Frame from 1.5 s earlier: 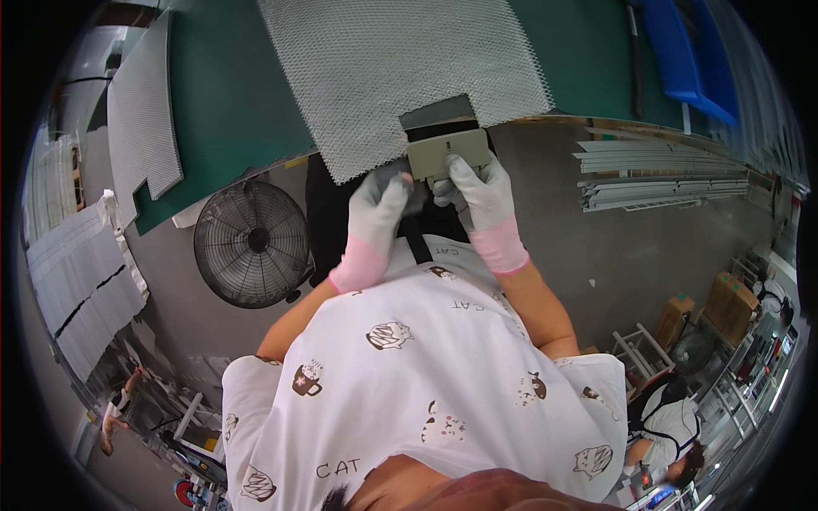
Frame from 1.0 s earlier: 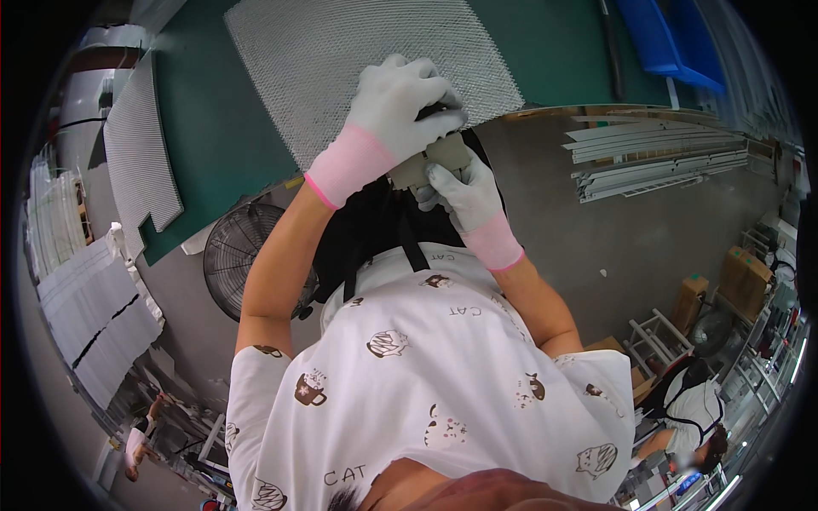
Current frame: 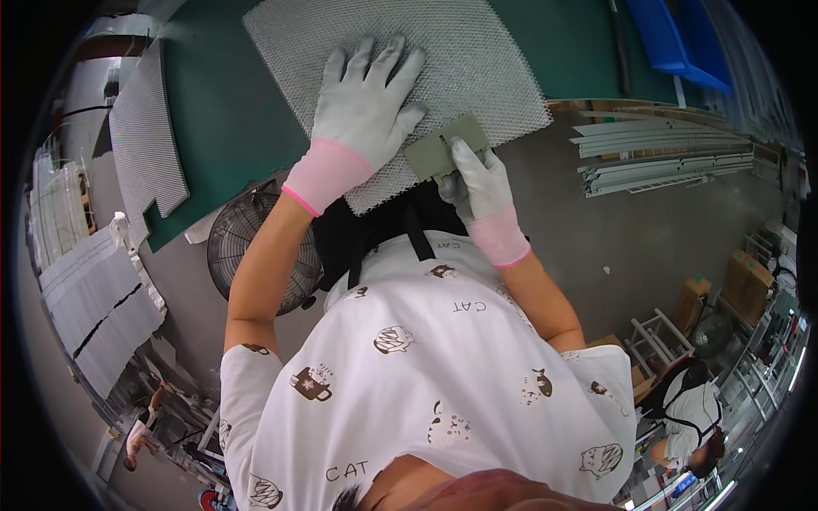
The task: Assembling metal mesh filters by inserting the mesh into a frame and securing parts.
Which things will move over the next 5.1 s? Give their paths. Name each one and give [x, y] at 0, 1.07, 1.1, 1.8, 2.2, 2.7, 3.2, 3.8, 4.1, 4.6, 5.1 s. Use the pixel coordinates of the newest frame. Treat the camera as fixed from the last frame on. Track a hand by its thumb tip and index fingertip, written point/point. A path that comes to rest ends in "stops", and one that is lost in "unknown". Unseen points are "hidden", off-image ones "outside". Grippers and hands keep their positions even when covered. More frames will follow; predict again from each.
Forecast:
notched silver mesh sheet: hidden [391, 45] [392, 45] [395, 48] [392, 49] [395, 53] [401, 73] [408, 76] outside outside outside
gray-green plastic latch: [447, 146] [449, 159] [448, 160] [454, 162] [448, 155] [444, 149] [449, 158] [461, 160] [358, 53] [382, 25] [367, 36]
right hand: [454, 144]/[442, 150] [449, 158]/[439, 169] [448, 160]/[438, 170] [441, 164]/[435, 176] [444, 152]/[434, 158] [446, 148]/[433, 160] [453, 150]/[440, 161] [455, 155]/[441, 160] [509, 158]/[501, 143] [610, 174]/[609, 150] [619, 151]/[621, 139]

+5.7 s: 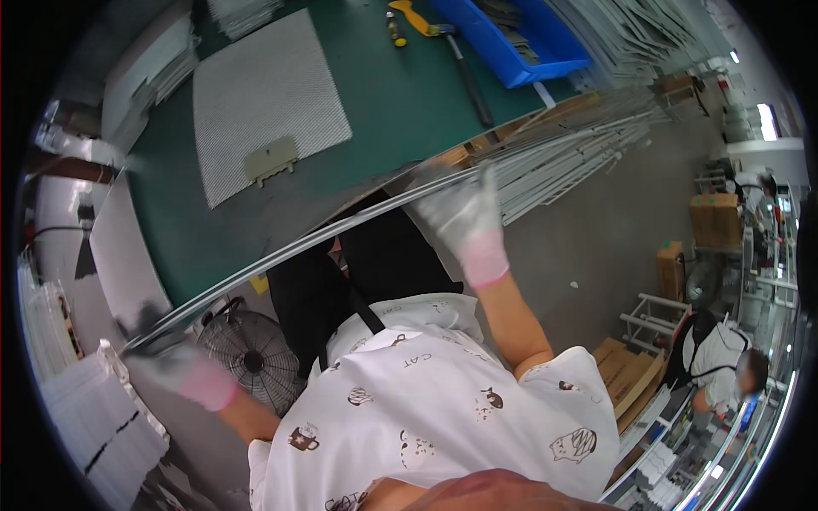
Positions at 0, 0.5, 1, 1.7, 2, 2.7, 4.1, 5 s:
foldable aluminum frame strip: [383, 208] [263, 373] [379, 350] [388, 334] stops
left hand: [126, 357]/[132, 317] [58, 343]/[48, 323] [182, 205]/[194, 192] [210, 206]/[225, 200] [208, 207]/[227, 216] [211, 209]/[221, 212] [199, 213]/[223, 205] [208, 215]/[218, 219]
right hand: [486, 164]/[449, 164] [647, 93]/[604, 14] [375, 43]/[372, 53] [376, 106]/[376, 97] [374, 109]/[376, 98] [369, 114]/[371, 100] [381, 106]/[382, 95] [365, 113]/[368, 103]

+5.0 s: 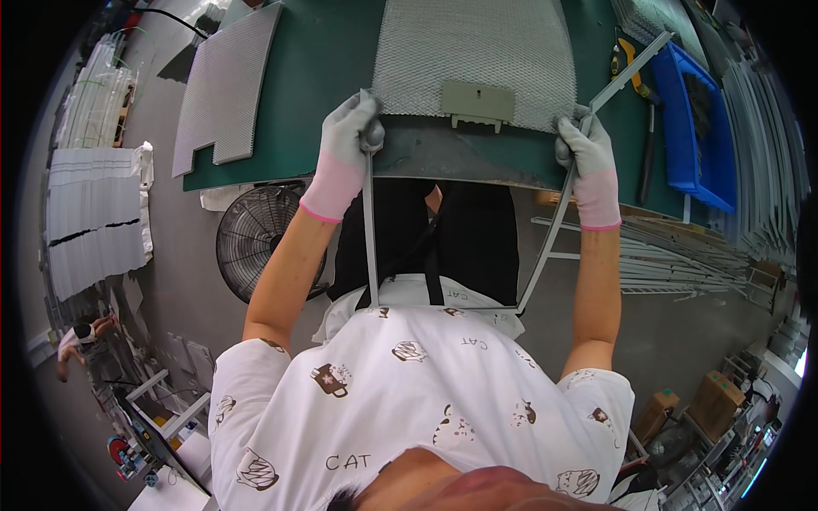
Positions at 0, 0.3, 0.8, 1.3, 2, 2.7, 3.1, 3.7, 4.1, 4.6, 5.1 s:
notched silver mesh sheet: [474, 49] [472, 48] [469, 45] [468, 45] [484, 48] [442, 37] [431, 37] [432, 37] hidden hidden hidden
gray-green plastic latch: [477, 102] [474, 103] [470, 100] [467, 100] [457, 96] [462, 101] [482, 123] [472, 128] [434, 48] outside outside
foldable aluminum frame strip: [450, 308] [452, 307] [452, 306] [451, 305] [461, 312] [448, 312] [445, 315] [447, 312] [470, 273] [500, 92] [498, 97]
left hand: [363, 92]/[369, 102] [375, 107]/[378, 105] [360, 107]/[364, 108] [363, 97]/[373, 100] [366, 90]/[374, 100] [367, 84]/[376, 82] [393, 101]/[400, 101] [393, 98]/[399, 101] [232, 38]/[248, 31] outside outside

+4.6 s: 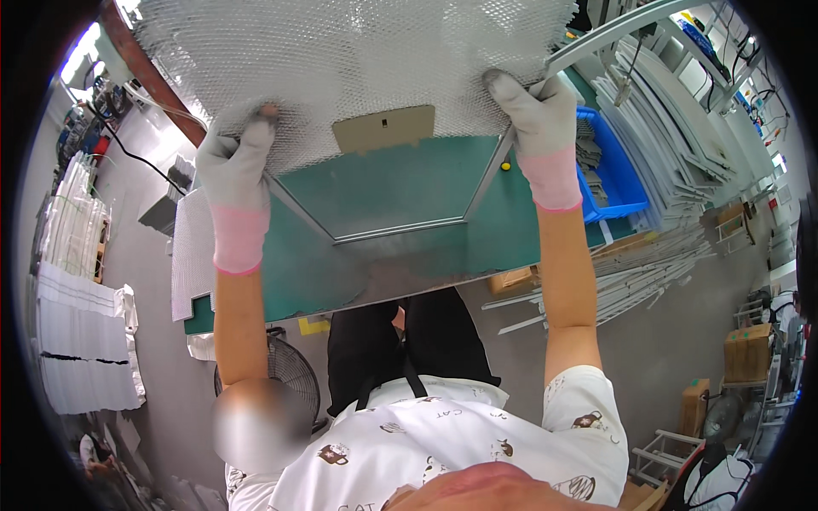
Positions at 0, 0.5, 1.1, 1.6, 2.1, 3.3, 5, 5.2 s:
notched silver mesh sheet: [371, 38] [369, 65] [371, 80] [371, 123] [377, 179] [373, 170] [365, 185] [374, 162]
gray-green plastic latch: [383, 129] [388, 155] [387, 159] [391, 205] [384, 219] [394, 235] [371, 226] [379, 230]
foldable aluminum frame strip: [401, 230] [402, 233] [400, 235] [399, 237] [387, 235] [396, 241] [371, 233] [380, 238]
left hand: [262, 116]/[265, 103] [271, 142]/[272, 134] [267, 126]/[266, 126] [294, 195]/[292, 185] [238, 172]/[247, 155] [299, 262]/[316, 224] [217, 153]/[216, 128] [252, 162]/[250, 147]
right hand: [485, 76]/[490, 74] [489, 97]/[485, 87] [492, 78]/[495, 96] [479, 148]/[479, 125] [478, 108]/[482, 89] [448, 212]/[452, 200] [507, 85]/[501, 73] [507, 122]/[507, 99]

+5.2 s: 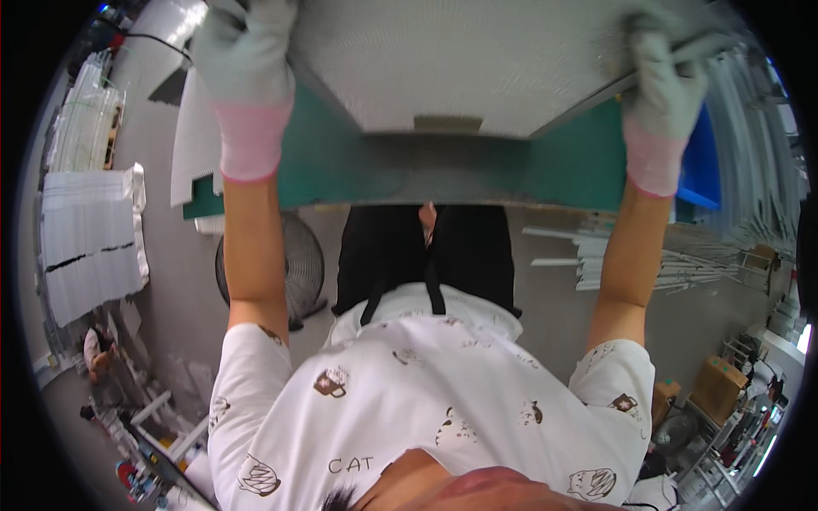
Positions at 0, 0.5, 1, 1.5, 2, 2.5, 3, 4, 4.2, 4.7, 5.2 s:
notched silver mesh sheet: [460, 38] [476, 20] [477, 18] [450, 22] [412, 35] [406, 31] [426, 30] [416, 36] [422, 33] [415, 35] outside
gray-green plastic latch: [447, 124] [459, 138] [458, 137] [438, 146] [403, 153] [398, 152] [410, 152] [400, 153] [405, 148] [398, 147] hidden
foldable aluminum frame strip: [446, 134] [459, 151] [460, 150] [436, 157] [403, 165] [400, 165] [407, 166] [395, 166] [401, 162] [395, 161] [337, 46]
left hand: [282, 17]/outside outside outside unknown
right hand: [631, 57]/[640, 34] outside unknown

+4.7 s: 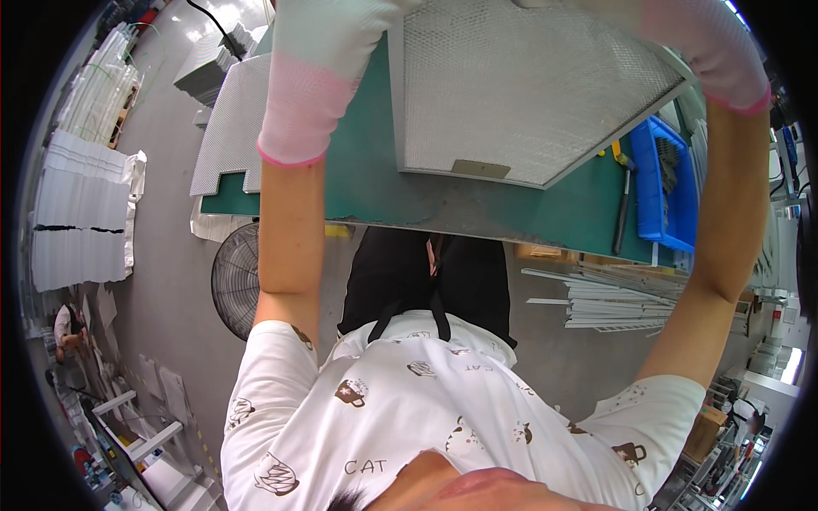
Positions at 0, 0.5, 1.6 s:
notched silver mesh sheet: [511, 87] [517, 39] [407, 51]
gray-green plastic latch: [481, 169] hidden [344, 35]
foldable aluminum frame strip: [476, 179] [506, 84] outside
black-handled hammer: [625, 202] hidden [651, 103]
left hand: outside outside [529, 77]/[519, 53]
right hand: outside [602, 54]/[612, 10] [676, 162]/[675, 153]

